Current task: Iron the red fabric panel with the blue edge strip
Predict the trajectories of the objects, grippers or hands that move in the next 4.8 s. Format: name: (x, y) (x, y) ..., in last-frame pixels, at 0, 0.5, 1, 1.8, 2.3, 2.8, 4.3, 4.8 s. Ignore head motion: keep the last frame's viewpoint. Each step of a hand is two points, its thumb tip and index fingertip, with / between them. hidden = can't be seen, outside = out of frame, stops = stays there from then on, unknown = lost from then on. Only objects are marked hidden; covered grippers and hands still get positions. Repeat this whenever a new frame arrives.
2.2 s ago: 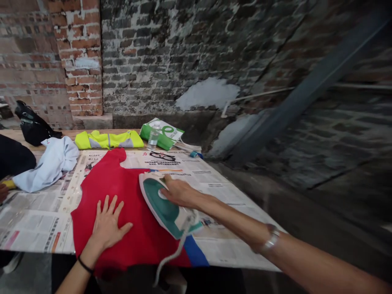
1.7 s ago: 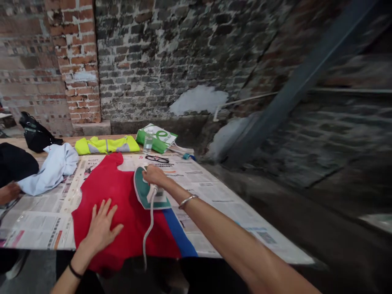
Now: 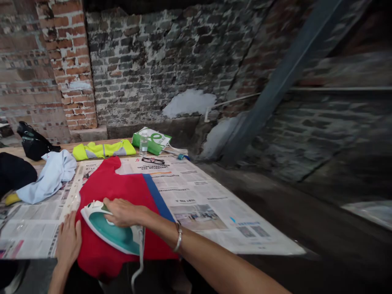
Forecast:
teal and white steam iron: (113, 229) (171, 235) (150, 194) (113, 221) (153, 241) (164, 203) (145, 181) (171, 228)
left hand: (77, 224)/(76, 213) (81, 226)/(79, 216) (81, 227)/(79, 216) (80, 226)/(79, 215) (77, 227)/(79, 215) (77, 224)/(78, 214) (107, 208)/(95, 195) (104, 207)/(98, 194)
right hand: (107, 218)/(107, 209) (161, 212)/(163, 211) (143, 181)/(146, 180) (105, 206)/(107, 200) (149, 233)/(147, 232) (156, 187)/(159, 184) (141, 174)/(140, 170) (155, 201)/(160, 206)

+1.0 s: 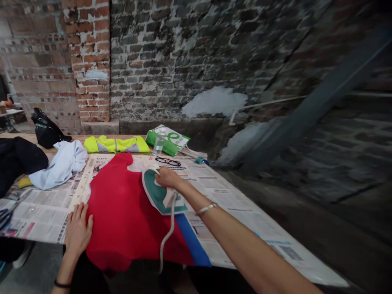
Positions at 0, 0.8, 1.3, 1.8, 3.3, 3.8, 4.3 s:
teal and white steam iron: (162, 193) (122, 215) (166, 241) (177, 204) (158, 179) (184, 231) (156, 185)
left hand: (88, 216)/(87, 205) (87, 215)/(86, 204) (84, 215)/(86, 205) (85, 213)/(86, 203) (114, 201)/(103, 187) (112, 200)/(106, 186) (133, 223)/(129, 205)
right hand: (157, 178)/(159, 178) (115, 199)/(117, 193) (162, 233)/(160, 232) (170, 186)/(173, 183) (155, 171)/(153, 166) (170, 201)/(173, 206) (148, 166)/(151, 167)

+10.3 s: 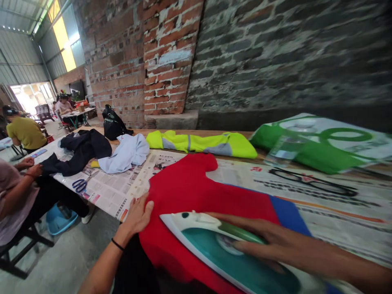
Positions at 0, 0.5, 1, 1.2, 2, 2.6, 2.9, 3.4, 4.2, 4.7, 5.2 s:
teal and white steam iron: (242, 255) (276, 249) (311, 242) (268, 205) (294, 218) (318, 230) (308, 274) (251, 206) (229, 208) (261, 288) (182, 197)
left hand: (152, 202)/(151, 194) (154, 211)/(152, 201) (151, 206)/(150, 196) (151, 204)/(148, 195) unknown

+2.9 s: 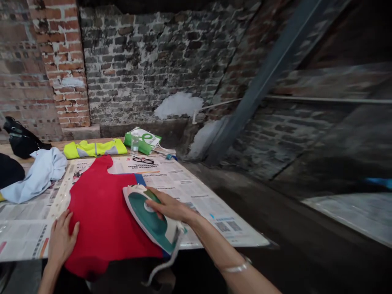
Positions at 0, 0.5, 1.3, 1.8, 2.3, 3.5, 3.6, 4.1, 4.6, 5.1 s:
teal and white steam iron: (151, 218) (129, 190) (122, 197) (140, 243) (97, 202) (110, 238) (127, 231) (143, 207) (135, 197) (125, 190)
left hand: (75, 223)/(74, 213) (75, 224)/(74, 215) (77, 227)/(76, 217) (79, 228)/(78, 218) (77, 227)/(77, 218) (58, 217)/(61, 207) (63, 219)/(62, 210) (105, 203)/(102, 193) stops
right hand: (146, 200)/(144, 188) (124, 178)/(124, 173) (114, 183)/(114, 178) (132, 233)/(131, 216) (89, 189)/(91, 185) (107, 232)/(95, 213) (125, 221)/(115, 205) (137, 191)/(135, 183) (128, 185)/(126, 182) (119, 177)/(119, 175)

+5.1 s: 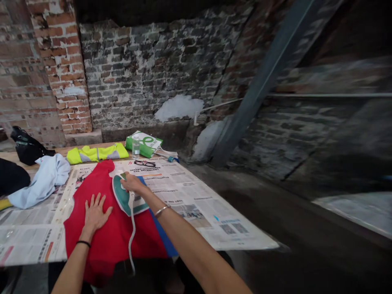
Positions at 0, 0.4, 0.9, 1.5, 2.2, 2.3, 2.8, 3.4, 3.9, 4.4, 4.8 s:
teal and white steam iron: (128, 194) (153, 215) (149, 210) (133, 201) (129, 203) (126, 198) (152, 226) (156, 228) (136, 204) (136, 216) (136, 215)
left hand: (109, 208)/(104, 197) (112, 209)/(106, 198) (113, 210)/(107, 199) (113, 211)/(107, 199) (113, 211)/(108, 200) stops
right hand: (121, 182)/(122, 180) (146, 198)/(147, 193) (142, 193)/(142, 191) (127, 185)/(128, 183) (123, 189)/(124, 187) (120, 185)/(121, 183) (145, 208)/(145, 202) (149, 209)/(149, 203) (130, 188)/(131, 187) (128, 201)/(128, 197) (128, 197)/(128, 195)

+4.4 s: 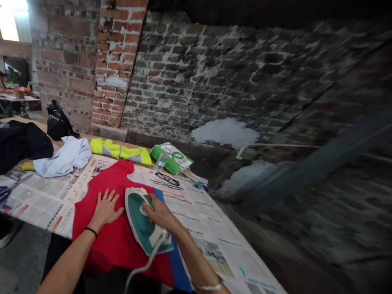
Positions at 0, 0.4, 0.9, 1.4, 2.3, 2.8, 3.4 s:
teal and white steam iron: (146, 220) (146, 220) (150, 211) (164, 234) (155, 215) (151, 232) (152, 225)
right hand: (144, 203)/(143, 199) (144, 200)/(143, 198) (148, 191)/(147, 191) (162, 215)/(160, 210) (152, 195)/(152, 195) (154, 219)/(152, 213) (151, 208)/(150, 206)

